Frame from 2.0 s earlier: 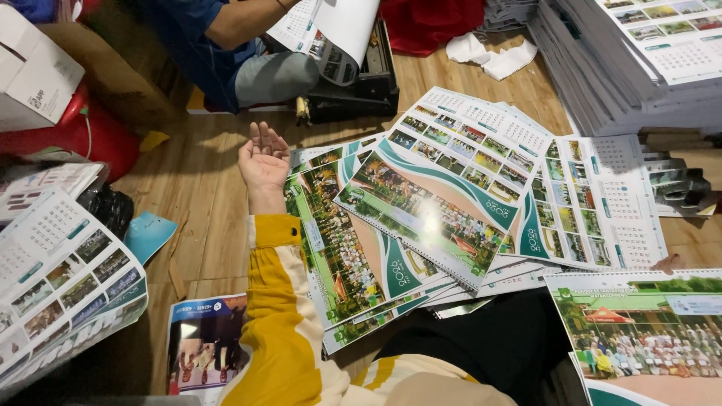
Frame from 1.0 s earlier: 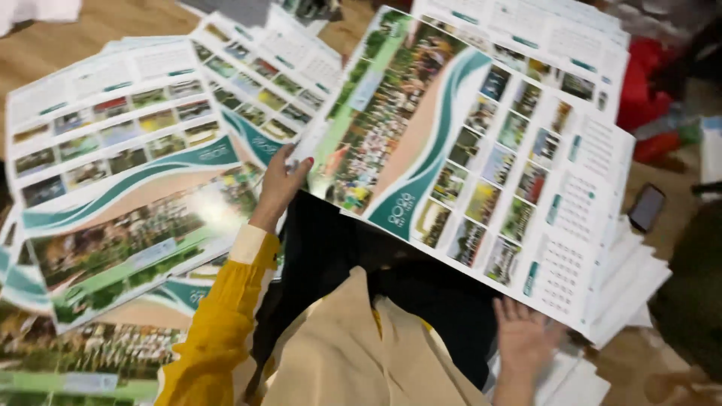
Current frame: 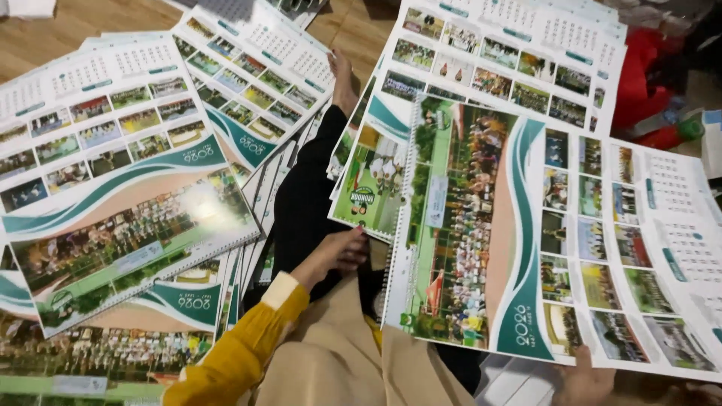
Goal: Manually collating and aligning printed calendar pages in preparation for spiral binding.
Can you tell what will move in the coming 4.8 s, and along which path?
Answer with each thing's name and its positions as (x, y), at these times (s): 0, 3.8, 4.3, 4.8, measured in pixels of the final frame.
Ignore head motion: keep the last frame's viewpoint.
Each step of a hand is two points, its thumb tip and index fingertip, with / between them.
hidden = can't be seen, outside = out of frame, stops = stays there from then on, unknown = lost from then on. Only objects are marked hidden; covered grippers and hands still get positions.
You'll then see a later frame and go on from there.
spiral-bound 2026 calendar: (553, 237) hidden (404, 169) (379, 185)
calendar page with white-uniformed group photo: hidden (192, 262) (173, 263) (156, 261)
left hand: (360, 228)/(365, 246) outside outside outside

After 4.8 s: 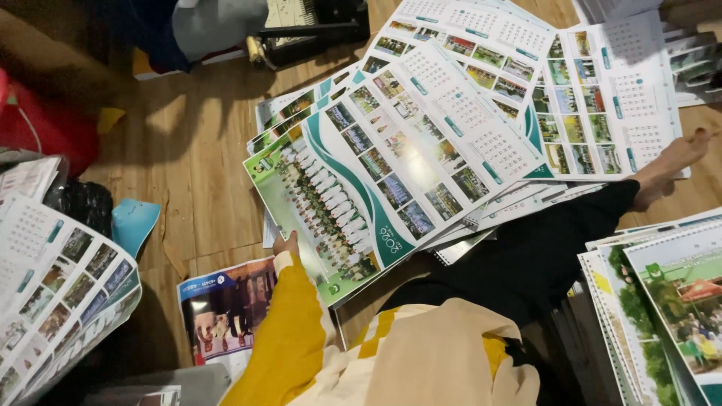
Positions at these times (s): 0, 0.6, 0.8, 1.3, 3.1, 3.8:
spiral-bound 2026 calendar: (683, 310) outside outside outside outside outside
calendar page with white-uniformed group photo: (389, 171) (382, 165) (385, 166) (390, 168) (373, 161) (387, 164)
left hand: (293, 231)/(286, 237) (300, 233)/(285, 241) (304, 233)/(292, 241) (310, 232)/(292, 240) (285, 210)/(257, 214) (354, 215)/(321, 202)
right hand: outside/(720, 382) outside outside outside outside outside

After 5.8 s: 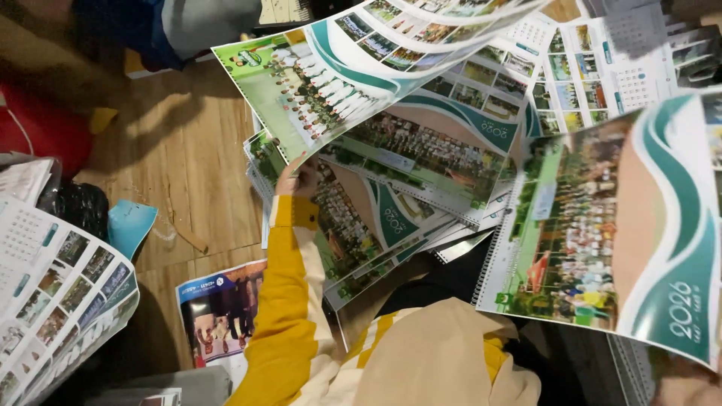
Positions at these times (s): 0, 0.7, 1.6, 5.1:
spiral-bound 2026 calendar: (637, 226) (470, 174) (413, 137) (413, 137)
calendar page with white-uniformed group photo: (372, 56) (327, 51) (679, 191) outside
left hand: (305, 153)/(307, 146) (270, 156)/(274, 150) (478, 210)/(478, 203) unknown
right hand: (716, 339)/(700, 304) (488, 232)/(501, 226) (700, 342)/(660, 280) outside

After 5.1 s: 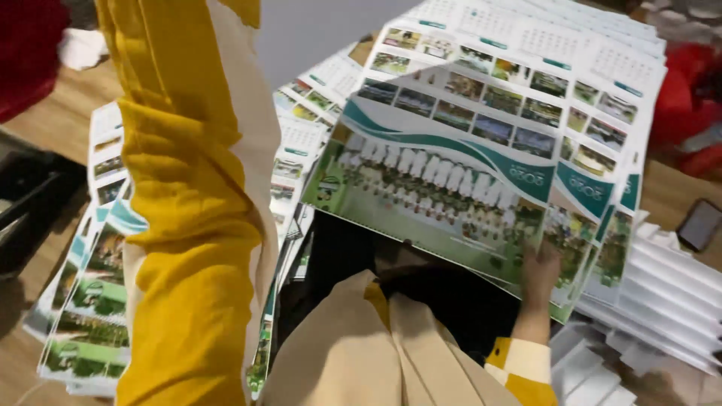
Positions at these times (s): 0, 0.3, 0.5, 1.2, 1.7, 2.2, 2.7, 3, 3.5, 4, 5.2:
calendar page with white-uniformed group photo: (451, 135) (486, 149) (376, 200) hidden hidden hidden hidden hidden hidden hidden hidden
unbound calendar sheets with colorful group photo: hidden hidden (559, 111) (464, 144) (499, 157) (483, 155) (500, 156) (526, 127) (558, 87) (546, 144) (519, 172)
right hand: (527, 244)/(533, 239) (533, 245)/(534, 254) (541, 254)/(542, 248) (527, 292)/(527, 305) (552, 311)/(548, 301) (554, 282)/(552, 284) (573, 260)/(582, 268) (595, 225)/(605, 225) (639, 211)/(670, 211) (618, 254)/(644, 250) (557, 323)/(585, 314)

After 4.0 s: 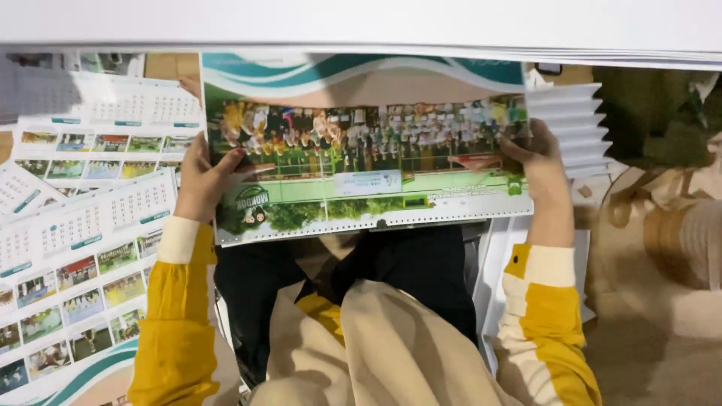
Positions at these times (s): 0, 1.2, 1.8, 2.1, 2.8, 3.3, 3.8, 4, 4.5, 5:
unbound calendar sheets with colorful group photo: (367, 79) (363, 120) (369, 112) (369, 112) (368, 121) stops
white wire binding coil: hidden hidden hidden hidden hidden (561, 242) (432, 246) (438, 254) (443, 256) (448, 245)
left hand: (243, 153)/(225, 137) (306, 205)/(260, 172) (393, 245)/(405, 227) (393, 246)/(405, 229) (421, 300)/(427, 295) (456, 287)/(461, 258) (414, 255)/(419, 239) (421, 256)/(423, 261) (419, 258)/(418, 253) (422, 243)/(414, 251)
right hand: (491, 142)/(510, 123) (482, 228)/(500, 203) (478, 235)/(500, 195) (478, 236)/(500, 198) (525, 290)/(544, 298) (563, 246)/(534, 247) (463, 256)/(463, 248) (467, 260)/(468, 252) (482, 250)/(483, 245) (486, 240)/(491, 243)

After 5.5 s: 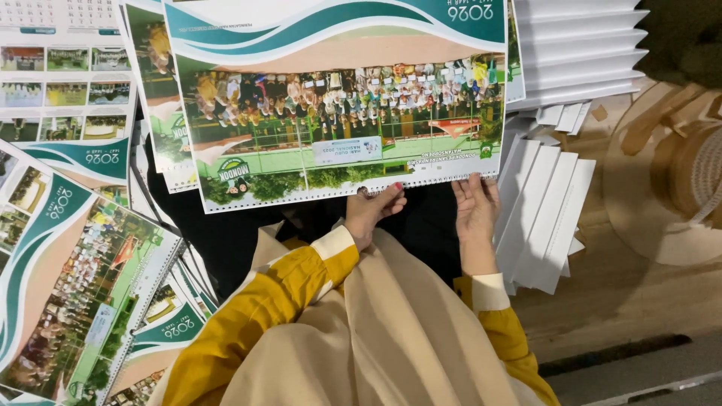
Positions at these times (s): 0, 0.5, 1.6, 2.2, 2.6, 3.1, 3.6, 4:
left hand: (399, 186)/(392, 192) (400, 184)/(388, 191) (397, 183)/(380, 190) (396, 185)/(381, 194) (395, 185)/(376, 195) (398, 187)/(375, 195) (394, 187)/(379, 195) (413, 177)/(409, 186)
right hand: (473, 176)/(480, 178) (475, 176)/(480, 176) (469, 168)/(471, 174) (464, 169)/(465, 174) (461, 173)/(466, 181) (464, 179)/(467, 187) (466, 173)/(460, 179) (509, 170)/(492, 176)

